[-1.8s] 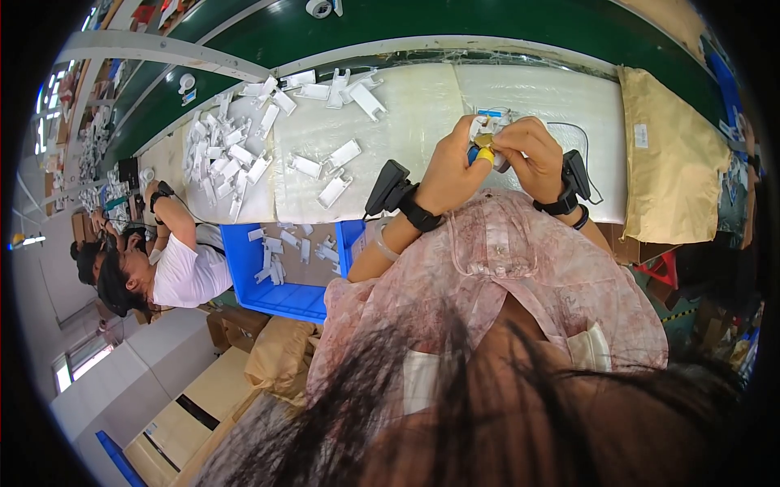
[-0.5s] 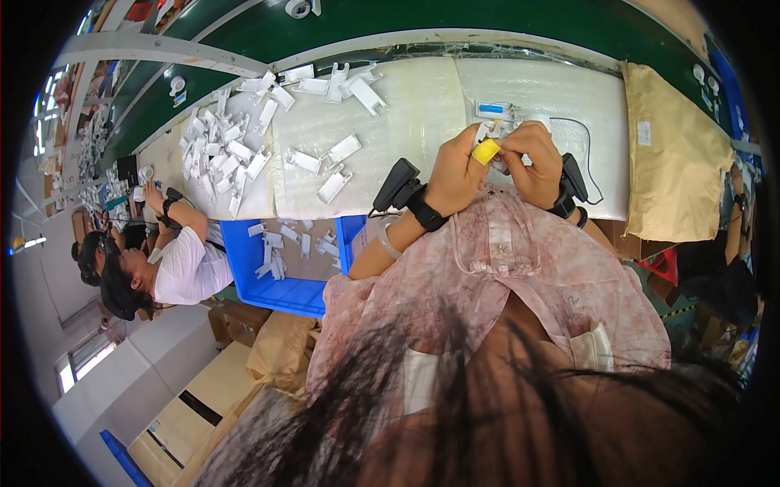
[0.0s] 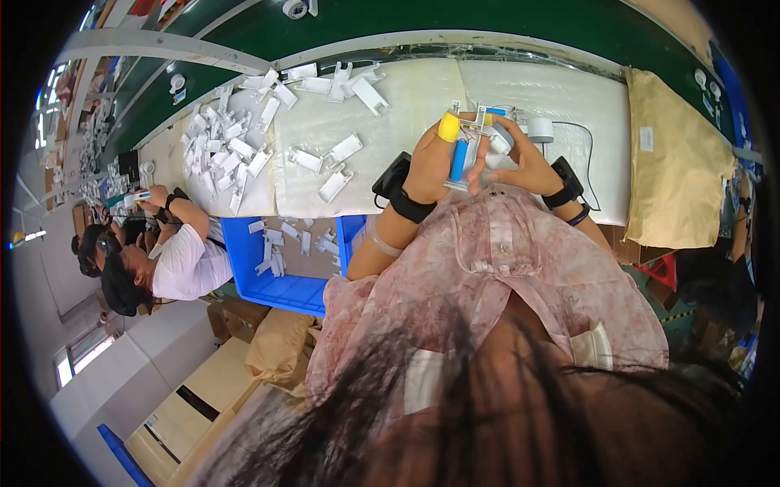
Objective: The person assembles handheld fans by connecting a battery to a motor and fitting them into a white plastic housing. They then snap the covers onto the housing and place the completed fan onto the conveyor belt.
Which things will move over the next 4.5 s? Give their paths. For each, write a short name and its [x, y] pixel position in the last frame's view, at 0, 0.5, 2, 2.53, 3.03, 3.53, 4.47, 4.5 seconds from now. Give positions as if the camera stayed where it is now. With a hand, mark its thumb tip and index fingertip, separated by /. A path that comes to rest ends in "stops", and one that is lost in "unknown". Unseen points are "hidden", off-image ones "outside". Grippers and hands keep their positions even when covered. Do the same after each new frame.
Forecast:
white round fan head: [500, 141] [513, 102] [421, 93] [379, 109] [368, 119] [320, 154] [323, 138] [323, 138]
white fan housing with blue battery: [462, 153] [457, 148] [447, 163] [428, 160] [399, 167] [375, 173] [375, 157] [375, 157]
white plastic handle cover: [368, 95] [368, 95] [368, 95] [368, 95] [368, 95] [368, 95] [385, 125] [384, 129]
left hand: [452, 117]/[482, 119] [446, 113]/[471, 108] [427, 95]/[433, 87] [385, 112]/[384, 102] [375, 120]/[369, 112] [320, 150]/[323, 143] [326, 134]/[325, 129] [326, 134]/[325, 129]
right hand: [491, 175]/[492, 112] [526, 121]/[517, 78] [444, 65]/[436, 65] [441, 141]/[420, 131] [407, 187]/[394, 149] [399, 93]/[389, 81] [387, 128]/[381, 109] [386, 134]/[380, 114]

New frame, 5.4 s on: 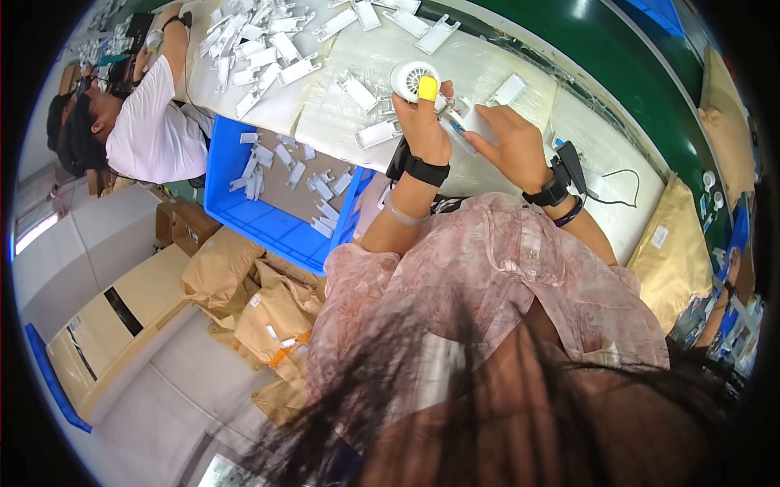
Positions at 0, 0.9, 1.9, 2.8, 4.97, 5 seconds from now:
white round fan head: [416, 80] [429, 82] [430, 83] [431, 80] stops
white fan housing with blue battery: [458, 129] [467, 126] [469, 130] [476, 128] stops
white plastic handle cover: [477, 124] [472, 121] [475, 125] [483, 123] [483, 142] [487, 141]
left hand: [426, 81]/[418, 73] [443, 85]/[426, 77] [446, 89]/[429, 73] [445, 87]/[430, 68] [444, 80]/[438, 64] [445, 80]/[438, 65]
right hand: [473, 136]/[480, 109] [467, 133]/[475, 107] [467, 144]/[478, 111] [473, 142]/[481, 108] [485, 159]/[484, 138] [485, 158]/[485, 140]

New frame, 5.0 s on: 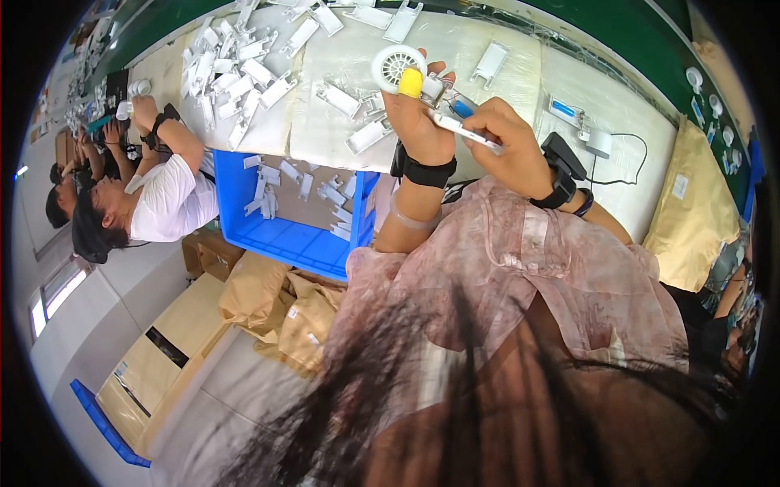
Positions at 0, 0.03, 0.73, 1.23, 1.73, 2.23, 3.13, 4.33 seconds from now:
white round fan head: [399, 69] [399, 70] [417, 71] [401, 66] [395, 67] [406, 63] stops
white fan housing with blue battery: [458, 107] [458, 108] [471, 127] [461, 117] [456, 115] [462, 111] stops
white plastic handle cover: [464, 130] [468, 129] [503, 127] [519, 189] [514, 179] [476, 95] [462, 100] [482, 100]
left hand: [410, 73]/[403, 57] [411, 73]/[403, 57] [424, 80]/[423, 62] [411, 73]/[404, 58] [405, 71]/[397, 57] [425, 71]/[404, 56] [426, 71]/[405, 55] [414, 69]/[406, 48]
right hand: [475, 145]/[468, 123] [474, 144]/[469, 125] [511, 144]/[513, 135] [532, 197]/[508, 181] [536, 185]/[523, 172] [476, 117]/[481, 84] [462, 118]/[469, 87] [479, 119]/[484, 78]

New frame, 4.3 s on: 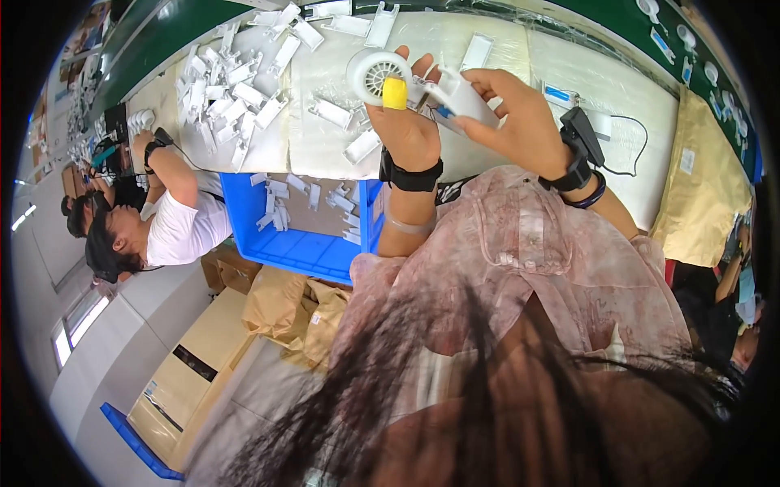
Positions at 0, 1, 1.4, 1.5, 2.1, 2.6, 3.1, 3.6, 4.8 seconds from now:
white round fan head: [379, 77] [403, 72] [424, 59] [428, 59] [436, 53] [435, 15] outside outside outside
white fan housing with blue battery: [445, 113] [459, 112] [469, 113] [471, 117] [477, 117] [471, 68] outside outside outside
white plastic handle cover: [464, 100] [460, 108] [470, 109] [472, 113] [479, 112] [472, 66] outside outside outside
white round fan head: [648, 6] [648, 6] [648, 6] [648, 6] [648, 6] [648, 6] [648, 6] [648, 6] [619, 50]
left hand: [389, 79]/[381, 57] [421, 74]/[406, 62] [449, 96]/[411, 50] [454, 104]/[411, 49] [453, 90]/[422, 40] [442, 42]/[427, 14] outside outside [578, 88]/[582, 32]
right hand: [464, 121]/[464, 76] [462, 129]/[459, 86] [467, 125]/[462, 79] [470, 126]/[467, 83] [485, 121]/[470, 118] [530, 89]/[505, 112] [537, 93]/[527, 98] [620, 26]/[617, 19] [577, 73]/[570, 73]

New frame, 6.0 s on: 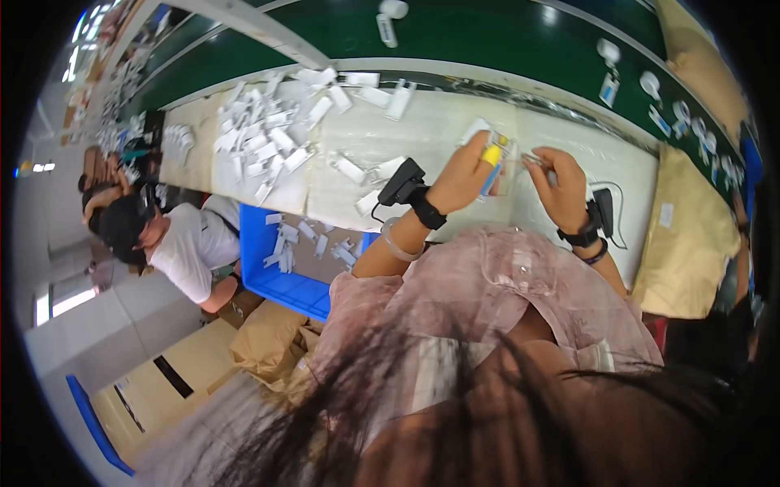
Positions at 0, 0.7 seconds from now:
white fan housing with blue battery: [492, 170] [510, 161]
left hand: [492, 157]/[501, 144] [516, 170]/[522, 144]

